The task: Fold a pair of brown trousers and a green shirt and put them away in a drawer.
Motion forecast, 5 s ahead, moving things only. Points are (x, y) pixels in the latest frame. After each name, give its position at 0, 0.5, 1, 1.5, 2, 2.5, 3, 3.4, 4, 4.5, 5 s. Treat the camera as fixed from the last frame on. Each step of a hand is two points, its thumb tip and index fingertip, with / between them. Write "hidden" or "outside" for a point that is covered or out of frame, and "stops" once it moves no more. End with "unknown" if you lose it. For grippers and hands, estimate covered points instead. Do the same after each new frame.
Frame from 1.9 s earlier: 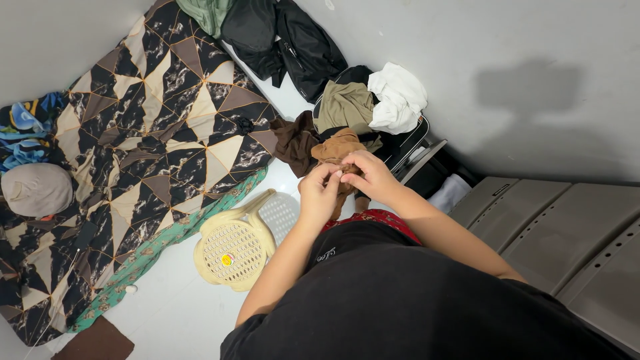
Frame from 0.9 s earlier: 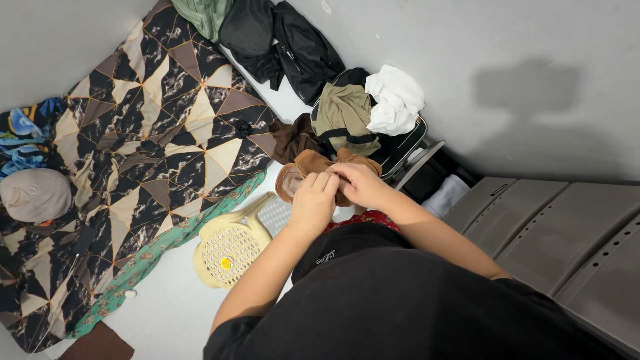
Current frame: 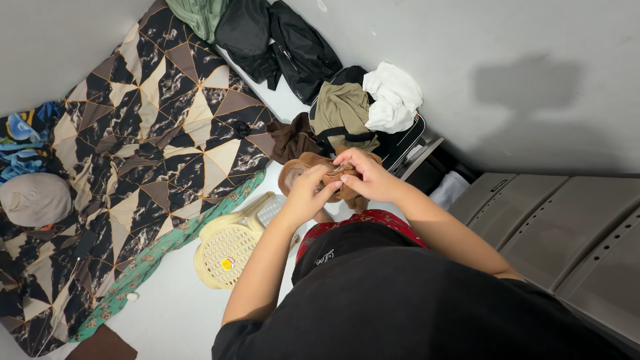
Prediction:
brown trousers: (330, 175) (324, 155) (327, 171) (324, 173) (319, 158) (320, 166) (324, 167) (333, 148) (345, 148) (335, 163) (307, 163)
left hand: (339, 186)/(332, 177) (326, 187)/(326, 172) (336, 186)/(315, 180) (322, 180)/(318, 178) (331, 176)/(327, 165) (328, 179)/(317, 173) (337, 166)/(331, 167) (340, 187)/(348, 162) (314, 173)/(298, 155) (328, 164)/(331, 164) (292, 164)/(299, 158)
right hand: (344, 179)/(336, 164) (357, 177)/(342, 164) (342, 148)/(331, 151) (338, 180)/(339, 177) (339, 172)/(345, 170) (337, 171)/(341, 163) (336, 144)/(334, 139) (362, 153)/(344, 154) (358, 159)/(356, 137) (353, 177)/(339, 171) (339, 180)/(322, 152)

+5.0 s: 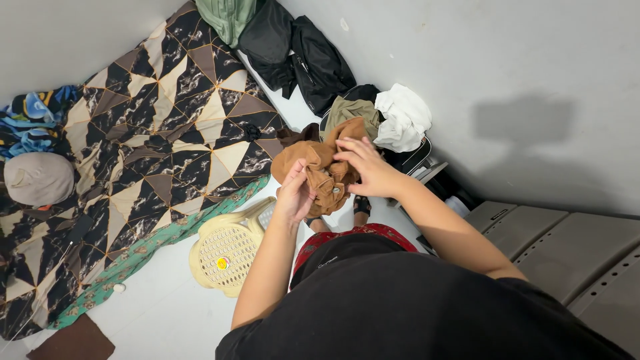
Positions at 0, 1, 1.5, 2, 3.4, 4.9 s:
brown trousers: (320, 168) (357, 175) (342, 155) (321, 167) (323, 163) (331, 169)
left hand: (304, 167)/(312, 162) (312, 170)/(320, 163) (312, 167)/(307, 168) (283, 167)/(275, 167) (268, 141)/(267, 140) (318, 148)/(311, 152)
right hand: (349, 187)/(336, 158) (386, 172)/(382, 163) (382, 145)/(387, 152) (370, 192)/(365, 181) (380, 147)/(367, 125) (339, 164)/(347, 137)

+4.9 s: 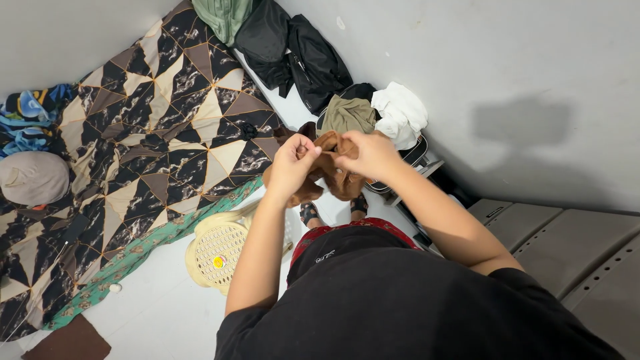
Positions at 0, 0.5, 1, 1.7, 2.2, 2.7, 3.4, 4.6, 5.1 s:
brown trousers: (330, 168) (335, 158) (342, 143) (329, 161) (344, 155) (340, 156) (342, 157) (330, 153) (326, 175)
left hand: (317, 147)/(311, 151) (294, 161)/(291, 157) (287, 146)/(292, 135) (273, 155)/(285, 152) (281, 151)/(295, 158) (326, 158)/(332, 166) (324, 161)/(327, 164) (347, 178)/(343, 152) (330, 191)/(333, 173)
right hand: (338, 163)/(346, 137) (364, 142)/(370, 142) (386, 117)/(385, 106) (383, 143)/(375, 118) (393, 126)/(377, 128) (376, 143)/(364, 134) (385, 133)/(375, 126) (350, 172)/(343, 168) (364, 166)/(357, 166)

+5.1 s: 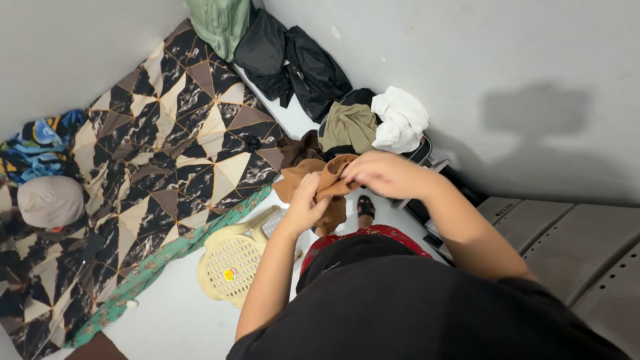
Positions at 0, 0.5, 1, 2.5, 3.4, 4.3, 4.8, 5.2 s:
brown trousers: (322, 182) (317, 177) (319, 174) (325, 180) (337, 170) (369, 138) (357, 153) (359, 152)
left hand: (328, 197)/(330, 179) (326, 194)/(325, 182) (329, 184)/(321, 178) (343, 203)/(342, 193) (314, 162)/(317, 147) (355, 184)/(335, 166) (346, 190)/(329, 170) (351, 187)/(344, 172)
right hand: (358, 171)/(352, 170) (350, 200)/(351, 184) (346, 212)/(359, 202) (358, 174)/(360, 161) (346, 176)/(339, 144) (404, 137)/(396, 113) (386, 144)/(377, 125) (384, 144)/(376, 124)

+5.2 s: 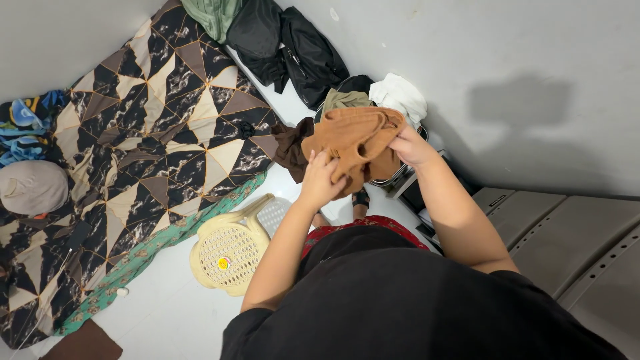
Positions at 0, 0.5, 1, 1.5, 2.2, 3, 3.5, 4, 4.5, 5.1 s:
brown trousers: (355, 143) (350, 132) (355, 140) (365, 133) (362, 134) (362, 138) (362, 150) (356, 141) (355, 131) (350, 139)
left hand: (346, 179)/(339, 164) (308, 163)/(308, 158) (325, 168)/(306, 143) (347, 167)/(336, 157) (322, 175)/(318, 175) (329, 151)/(329, 154) (348, 168)/(343, 155) (323, 167)/(319, 163) (356, 170)/(328, 152) (325, 164)/(309, 140)
right hand: (381, 136)/(372, 115) (391, 110)/(389, 88) (370, 129)/(364, 109) (393, 126)/(386, 107) (396, 118)/(395, 99) (397, 135)/(390, 115) (403, 140)/(392, 123) (391, 131)/(388, 108) (381, 124)/(377, 106) (386, 114)/(379, 94)

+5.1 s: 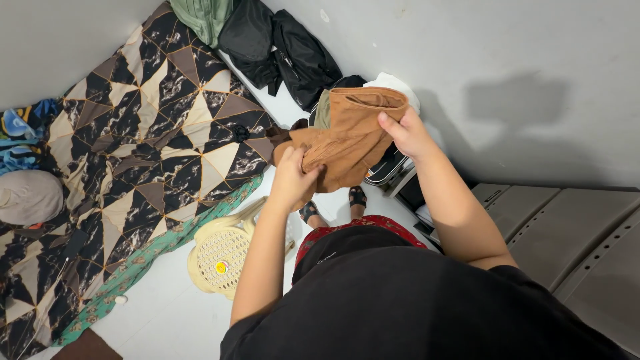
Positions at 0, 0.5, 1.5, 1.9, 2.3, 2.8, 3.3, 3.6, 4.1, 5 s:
brown trousers: (345, 140) (347, 146) (354, 146) (346, 155) (348, 149) (330, 159) (345, 150) (358, 155) (340, 134) (335, 135)
left hand: (321, 166)/(305, 142) (307, 189)/(309, 180) (293, 179)/(296, 163) (307, 144)/(310, 127) (310, 143)/(313, 152) (306, 152)/(304, 127) (307, 154)/(316, 140) (330, 172)/(334, 129) (300, 156)/(307, 135) (307, 135)/(312, 122)
right hand: (380, 114)/(373, 95) (383, 104)/(373, 92) (384, 136)/(367, 118) (360, 133)/(339, 126) (367, 126)/(349, 119) (346, 208)/(317, 179) (388, 115)/(359, 108) (387, 89)/(362, 88) (366, 95)/(354, 91) (363, 95)/(358, 89)

